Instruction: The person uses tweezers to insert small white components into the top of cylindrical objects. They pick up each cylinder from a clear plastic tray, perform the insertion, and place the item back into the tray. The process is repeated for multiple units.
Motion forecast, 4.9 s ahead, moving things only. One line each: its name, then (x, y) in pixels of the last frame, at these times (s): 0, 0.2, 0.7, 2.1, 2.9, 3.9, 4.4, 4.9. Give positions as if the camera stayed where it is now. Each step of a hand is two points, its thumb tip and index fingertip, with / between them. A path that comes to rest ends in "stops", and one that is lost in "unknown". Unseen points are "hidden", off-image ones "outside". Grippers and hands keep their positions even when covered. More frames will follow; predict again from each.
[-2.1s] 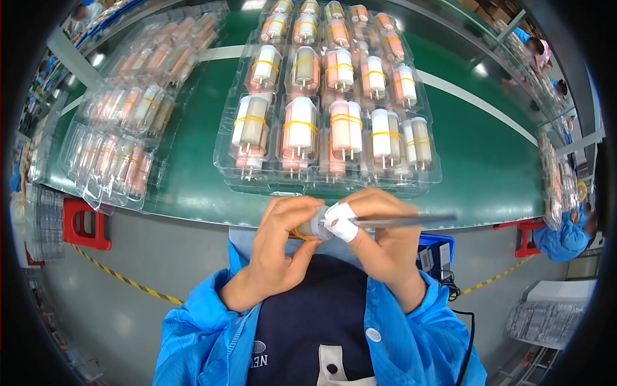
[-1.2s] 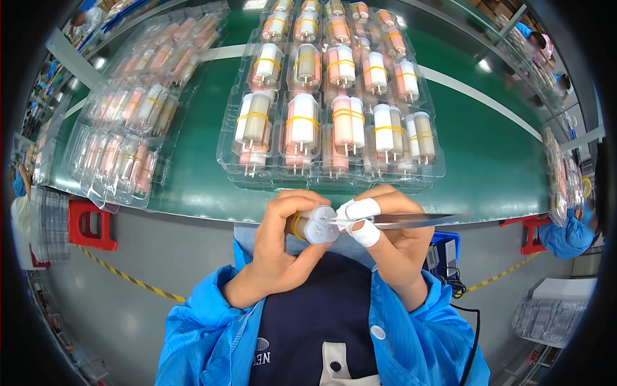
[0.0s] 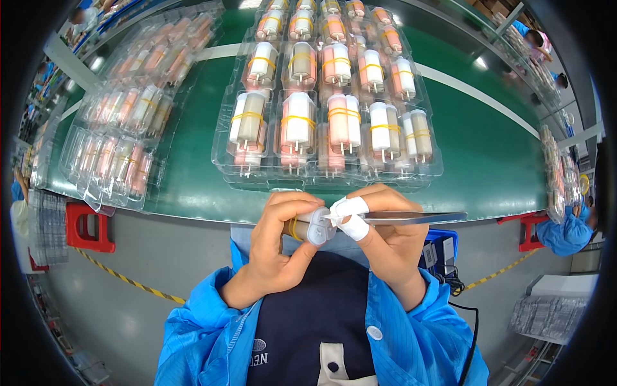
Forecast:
left hand: (319, 235)/(310, 205) (320, 237)/(312, 207) (319, 235)/(310, 205) (321, 253)/(310, 201) (319, 239)/(313, 202) (314, 228)/(310, 202) (309, 234)/(314, 201) (314, 227)/(313, 199)
right hand: (345, 222)/(343, 209) (345, 224)/(344, 211) (343, 223)/(342, 210) (350, 223)/(354, 203) (341, 232)/(346, 211) (341, 226)/(345, 208) (335, 226)/(339, 211) (345, 218)/(345, 206)

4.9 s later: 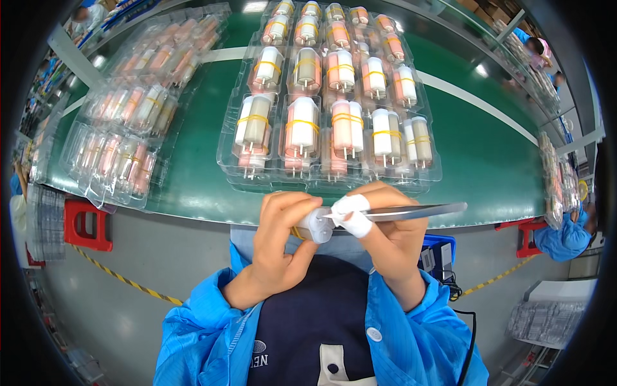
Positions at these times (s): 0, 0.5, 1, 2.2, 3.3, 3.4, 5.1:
metal tweezers: (393, 213) (393, 228) (521, 131) (466, 123) (479, 128) (479, 127) (493, 133)
rubber-banded three-part cylinder: (312, 225) (310, 226) (300, 115) (365, 38) stops
empty clear plastic tray: (142, 100) (142, 100) (142, 100) (148, 99) (219, 28) (251, 31) (342, 85)
left hand: (316, 229)/(315, 202) (320, 238)/(313, 202) (341, 138)/(319, 64) (157, 49)/(148, 33) (235, 29)/(231, 9) (279, 20)/(263, 4) (154, 153)/(139, 137)
right hand: (347, 220)/(347, 208) (339, 226)/(342, 213) (500, 111)/(498, 102) (444, 114)/(446, 113) (454, 112)/(457, 109) (452, 111)/(456, 106) (486, 125)/(483, 114)

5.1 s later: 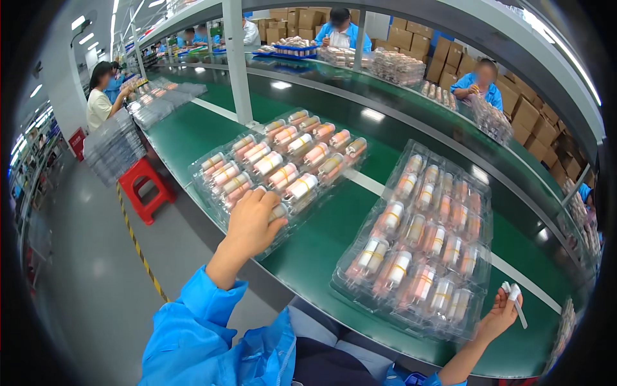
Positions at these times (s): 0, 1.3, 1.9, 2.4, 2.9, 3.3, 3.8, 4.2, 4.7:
metal tweezers: (517, 304) (420, 379) (406, 360) (404, 358) (403, 356) (396, 358) (410, 349) stops
rubber-banded three-part cylinder: (273, 212) (346, 343) (350, 339) stops
left hand: (281, 221)/(278, 202) (343, 357)/(363, 328) (352, 355)/(371, 324) (352, 352)/(369, 321) (352, 351)/(368, 321) (350, 353)/(370, 327) stops
right hand: (514, 297)/(515, 288) (396, 380)/(411, 363) (371, 355)/(379, 343) (371, 351)/(377, 341) (370, 348)/(373, 341) (367, 353)/(368, 343) (379, 346)/(386, 335) (375, 343)/(380, 333) (377, 342)/(381, 333)

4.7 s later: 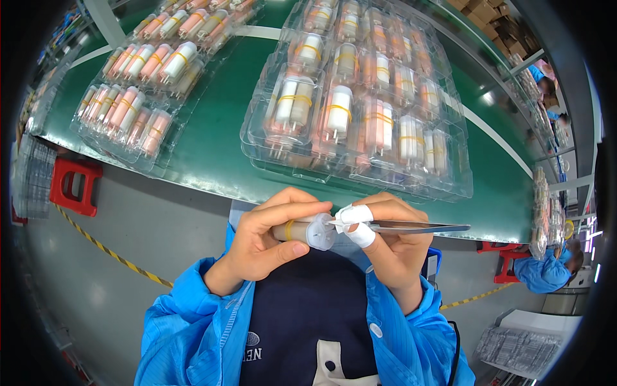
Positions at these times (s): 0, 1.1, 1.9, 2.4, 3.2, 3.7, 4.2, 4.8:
metal tweezers: (398, 227) (383, 225) (412, 222) (398, 239) (399, 239) (396, 238) (410, 224) (403, 232)
rubber-banded three-part cylinder: (306, 231) (308, 238) (312, 225) (313, 228) (316, 227) (314, 223) stops
left hand: (312, 252)/(328, 204) (317, 255)/(330, 213) (321, 251)/(321, 197) (324, 244)/(329, 203) (326, 244)/(330, 201) (314, 236)/(333, 199) (324, 240)/(320, 200) (325, 235)/(315, 198)
right hand: (349, 229)/(349, 214) (348, 226)/(341, 215) (368, 227)/(377, 206) (346, 244)/(353, 226) (346, 242)/(351, 228) (344, 237)/(346, 226) (370, 236)/(383, 207) (353, 245)/(363, 216)

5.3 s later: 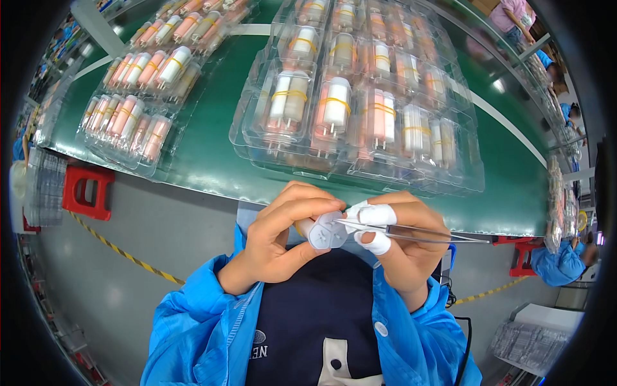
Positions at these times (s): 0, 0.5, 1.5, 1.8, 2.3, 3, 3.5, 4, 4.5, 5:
metal tweezers: (412, 233) (402, 237) (403, 237) (401, 234) (389, 238) (411, 223) (399, 237) (400, 230) (403, 227) (404, 207)
left hand: (329, 248)/(335, 205) (327, 251)/(335, 203) (327, 251)/(334, 205) (327, 248)/(334, 204) (315, 235)/(333, 197) (326, 243)/(324, 198) (328, 241)/(326, 200) (328, 239)/(326, 198) (329, 236)/(328, 197) (326, 234)/(333, 199)
right hand: (357, 236)/(367, 213) (346, 236)/(353, 216) (348, 233)/(351, 216) (348, 231)/(350, 217) (347, 227)/(345, 209) (362, 230)/(371, 206) (345, 235)/(348, 215) (347, 229)/(351, 211) (349, 224)/(355, 208) (347, 219)/(347, 208)

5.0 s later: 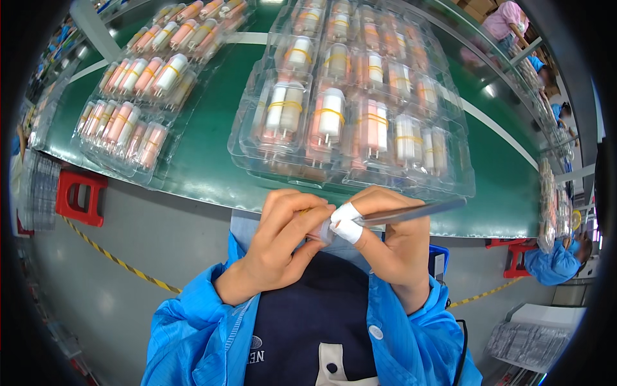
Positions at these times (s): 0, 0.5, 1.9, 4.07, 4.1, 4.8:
metal tweezers: (397, 214) (394, 233) (401, 238) (402, 241) (402, 241) (391, 222)
left hand: (321, 241)/(328, 207) (328, 251)/(322, 205) (327, 256)/(322, 208) (321, 254)/(319, 204) (322, 254)/(319, 204) (327, 254)/(322, 209)
right hand: (342, 226)/(342, 216) (347, 238)/(354, 214) (351, 232)/(354, 218) (350, 234)/(353, 218) (350, 234)/(352, 218) (347, 225)/(342, 217)

